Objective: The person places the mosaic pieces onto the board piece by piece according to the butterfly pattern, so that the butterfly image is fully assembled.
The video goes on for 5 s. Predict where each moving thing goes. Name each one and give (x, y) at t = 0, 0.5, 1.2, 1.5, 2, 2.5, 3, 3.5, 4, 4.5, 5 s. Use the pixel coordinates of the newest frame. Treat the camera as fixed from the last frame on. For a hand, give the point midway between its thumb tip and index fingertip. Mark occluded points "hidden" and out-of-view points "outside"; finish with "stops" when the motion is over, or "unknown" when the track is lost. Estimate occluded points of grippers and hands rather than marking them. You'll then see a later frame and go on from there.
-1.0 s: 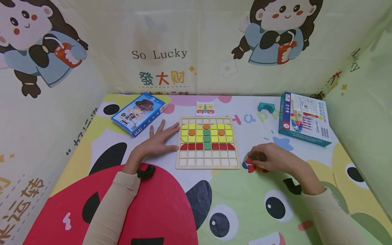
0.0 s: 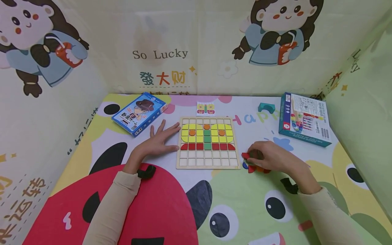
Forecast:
red quarter-circle mosaic piece: (245, 156) (218, 153) (185, 153) stops
orange round mosaic piece: (260, 169) (260, 169) (260, 169) (260, 169) (260, 169) (260, 169) (260, 168) (260, 167) (260, 167) (253, 162) (231, 159)
right hand: (248, 161) (220, 158) (186, 157) (184, 156) (183, 157) (193, 157) (232, 161) (258, 171) (259, 172) (252, 167) (229, 164)

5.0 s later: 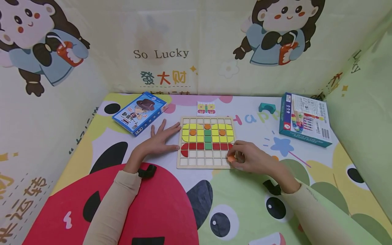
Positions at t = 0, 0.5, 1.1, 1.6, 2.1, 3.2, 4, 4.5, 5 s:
orange round mosaic piece: (232, 159) (210, 156) (193, 153) stops
red quarter-circle mosaic piece: (252, 168) (252, 168) (252, 168) (252, 168) hidden (252, 169) (250, 164) (224, 157) (203, 153)
right hand: (230, 164) (209, 160) (191, 157) (192, 157) (213, 155) (252, 173) (248, 170) (222, 162) (202, 157)

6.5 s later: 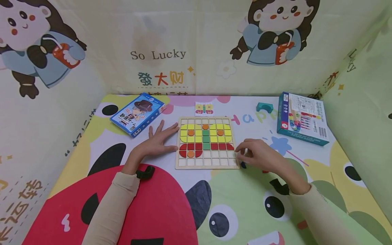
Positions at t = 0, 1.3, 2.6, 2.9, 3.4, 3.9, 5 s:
blue semicircle mosaic piece: (243, 165) (242, 163) (207, 153) stops
right hand: (237, 157) (244, 168) (208, 158) (208, 157) (213, 156) (245, 160) (265, 173)

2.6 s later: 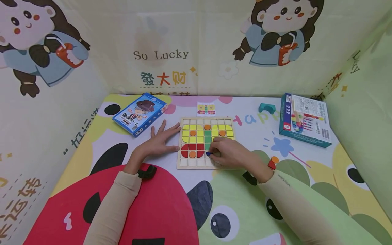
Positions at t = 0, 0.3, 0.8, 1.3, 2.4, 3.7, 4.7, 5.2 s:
red quarter-circle mosaic piece: hidden hidden hidden hidden (267, 169) (263, 167) (253, 162) (229, 158)
right hand: (210, 159) (210, 158) (215, 156) (247, 161) (267, 174) (267, 172) (256, 167) (231, 163)

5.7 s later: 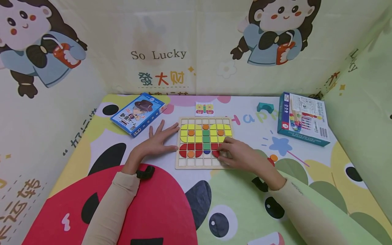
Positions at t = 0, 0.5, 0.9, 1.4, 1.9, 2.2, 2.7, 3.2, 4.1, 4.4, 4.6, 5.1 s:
orange round mosaic piece: (274, 158) (274, 158) (274, 158) (274, 158) (274, 157) (274, 157) (274, 157) (259, 153) (224, 153) stops
right hand: (218, 159) (217, 158) (219, 157) (247, 157) (274, 161) (276, 162) (274, 161) (260, 157) (224, 157) stops

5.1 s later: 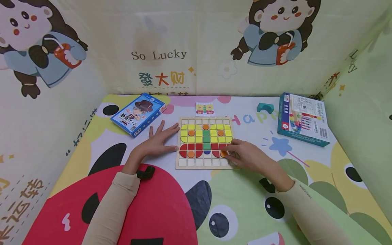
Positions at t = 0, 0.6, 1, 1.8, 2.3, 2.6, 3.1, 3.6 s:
red quarter-circle mosaic piece: hidden hidden (270, 162) (264, 162) (261, 162) (254, 160) (235, 155) (231, 153)
right hand: (224, 156) (254, 156) (272, 162) (265, 167) (263, 167) (254, 164) (234, 159) (231, 157)

